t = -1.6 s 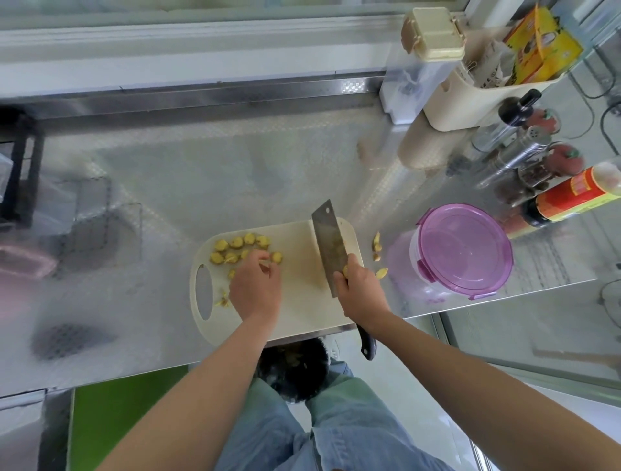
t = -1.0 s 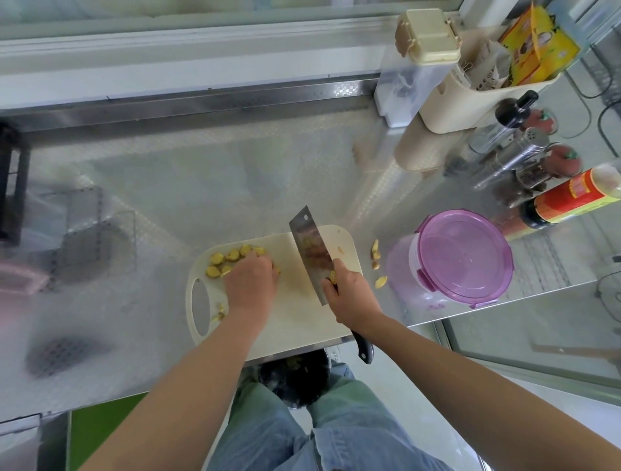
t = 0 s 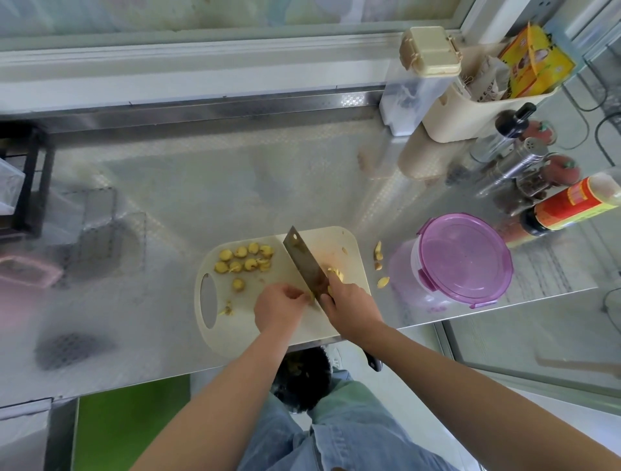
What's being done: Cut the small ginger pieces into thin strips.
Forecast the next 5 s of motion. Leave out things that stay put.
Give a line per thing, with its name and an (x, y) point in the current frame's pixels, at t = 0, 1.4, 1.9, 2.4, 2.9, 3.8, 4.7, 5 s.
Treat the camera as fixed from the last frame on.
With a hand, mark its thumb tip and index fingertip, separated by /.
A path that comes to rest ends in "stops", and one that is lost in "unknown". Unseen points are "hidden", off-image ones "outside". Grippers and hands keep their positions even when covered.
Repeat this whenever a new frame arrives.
right hand: (324, 291)/(329, 275) (320, 285)/(325, 277) (324, 296)/(327, 292) (321, 285)/(325, 276) (323, 295)/(327, 287) (321, 297)/(325, 287) (317, 290)/(323, 284) (323, 294)/(329, 272)

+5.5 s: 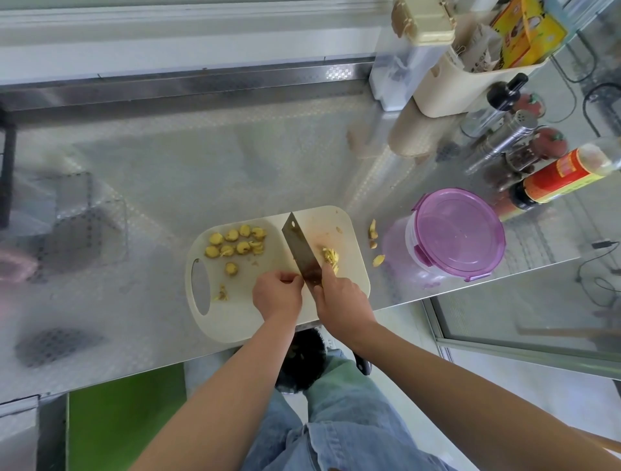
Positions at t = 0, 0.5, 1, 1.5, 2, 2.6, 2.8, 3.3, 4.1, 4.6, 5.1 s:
cleaver with black handle: (307, 261) (301, 257) (310, 256) (324, 250) (309, 240) (307, 239) (308, 240) (313, 236) (303, 263) (309, 265) (313, 263)
small stack of ginger slices: (258, 233) (258, 233) (258, 233) (258, 233) (262, 231) (261, 232) (262, 234) (288, 247) (290, 275) stops
left hand: (299, 276)/(302, 277) (298, 277)/(301, 276) (289, 274)/(289, 277) (262, 258)/(264, 257) (246, 226)/(259, 222) (251, 226)/(258, 221) (255, 226)/(261, 222) (290, 248)/(286, 244) (289, 276)/(284, 270) (295, 280)/(280, 268) (294, 280)/(287, 268)
right hand: (318, 282)/(322, 274) (314, 281)/(318, 278) (318, 271)/(324, 258) (329, 262)/(335, 268) (314, 250)/(319, 254) (314, 250)/(319, 254) (315, 250)/(320, 254) (320, 248)/(326, 252) (317, 285)/(321, 284) (325, 286)/(328, 285) (327, 284)/(330, 285)

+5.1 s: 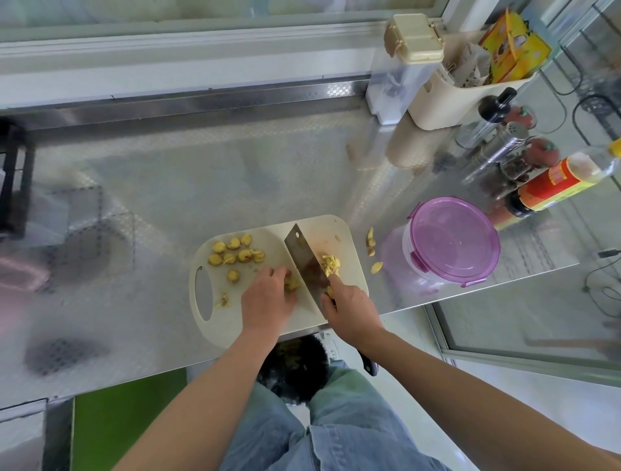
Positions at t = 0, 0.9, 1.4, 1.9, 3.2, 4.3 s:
cleaver with black handle: (311, 270) (302, 272) (303, 270) (307, 263) (304, 263) (299, 262)
right hand: (325, 290)/(329, 291) (316, 292)/(321, 291) (319, 288)/(322, 287) (320, 279)/(325, 278) (317, 282)/(319, 276) (313, 285)/(314, 283)

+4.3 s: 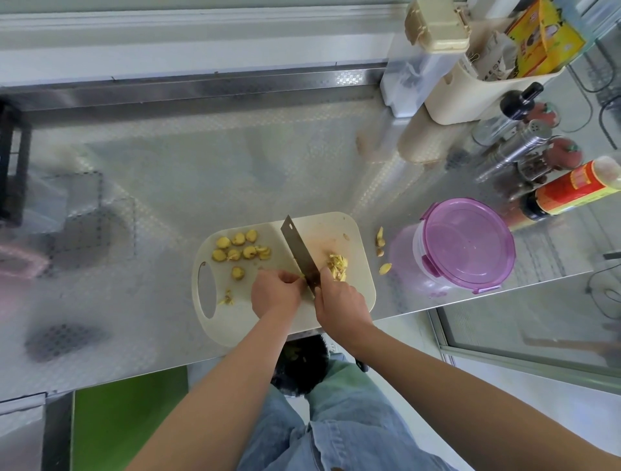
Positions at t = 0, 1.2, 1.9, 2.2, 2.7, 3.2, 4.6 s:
cleaver with black handle: (306, 261) (307, 259) (309, 251) (306, 256) (305, 257) (313, 254) (310, 246)
left hand: (304, 279)/(302, 279) (300, 280)/(301, 279) (302, 278)/(299, 278) (300, 280)/(302, 279) (297, 278)/(299, 277) (302, 276)/(303, 279) (260, 260)/(254, 250)
right hand: (320, 286)/(321, 284) (319, 280)/(323, 276) (316, 270)/(321, 266) (315, 277)/(320, 273) (315, 280)/(320, 277) (321, 271)/(326, 264) (316, 257)/(319, 259)

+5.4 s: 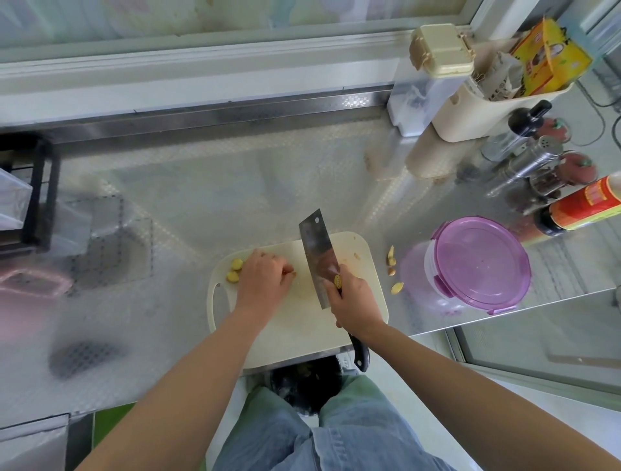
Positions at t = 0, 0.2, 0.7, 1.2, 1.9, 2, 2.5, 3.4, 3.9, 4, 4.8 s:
cleaver with black handle: (323, 268) (325, 272) (315, 283) (316, 281) (310, 279) (312, 275) (313, 283) stops
small stack of ginger slices: (290, 273) (305, 291) (307, 301) (310, 300) (310, 301) (312, 302) (311, 302) (309, 301) hidden hidden hidden
left hand: (291, 272)/(288, 271) (308, 290)/(305, 290) (306, 297)/(303, 299) (311, 297)/(307, 300) (313, 299)/(310, 303) (313, 297)/(309, 303) (311, 298)/(309, 302) (309, 300)/(308, 306) stops
right hand: (329, 279)/(332, 281) (333, 282)/(337, 288) (332, 302)/(333, 293) (329, 299)/(335, 297) (326, 300)/(329, 298) (325, 297)/(328, 290) (326, 304)/(332, 302) (325, 303)/(329, 296) (325, 304)/(327, 304) (326, 306)/(326, 305) (322, 305)/(328, 300)

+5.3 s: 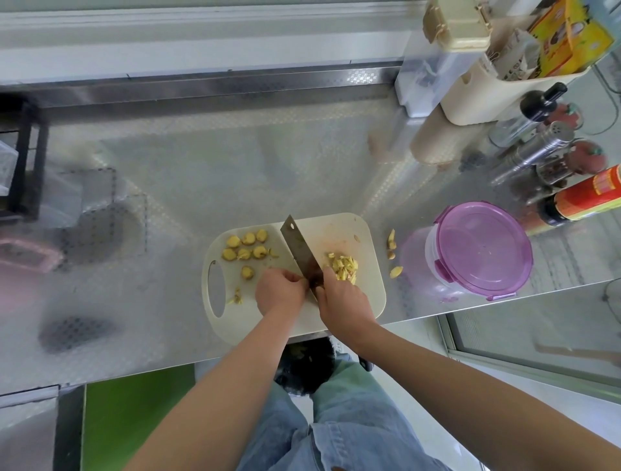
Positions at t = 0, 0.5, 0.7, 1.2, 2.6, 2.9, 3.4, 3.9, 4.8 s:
cleaver with black handle: (307, 261) (306, 269) (322, 264) (313, 252) (313, 248) (306, 247) (306, 247) (305, 248) (320, 262)
small stack of ginger slices: (260, 252) (260, 252) (260, 252) (260, 252) (253, 241) (257, 249) (260, 251) (262, 252) (305, 285)
left hand: (305, 281)/(305, 283) (288, 274)/(288, 277) (267, 264)/(270, 266) (258, 248)/(251, 247) (262, 232)/(261, 236) (255, 244)/(252, 243) (258, 253)/(249, 251) (263, 253)/(255, 251) (312, 285)/(302, 286)
right hand: (321, 285)/(324, 284) (314, 287)/(320, 272) (329, 281)/(333, 269) (322, 266)/(325, 266) (322, 262)/(325, 265) (314, 260)/(319, 262) (314, 260)/(317, 261) (313, 261)/(318, 263) (330, 275)/(334, 263)

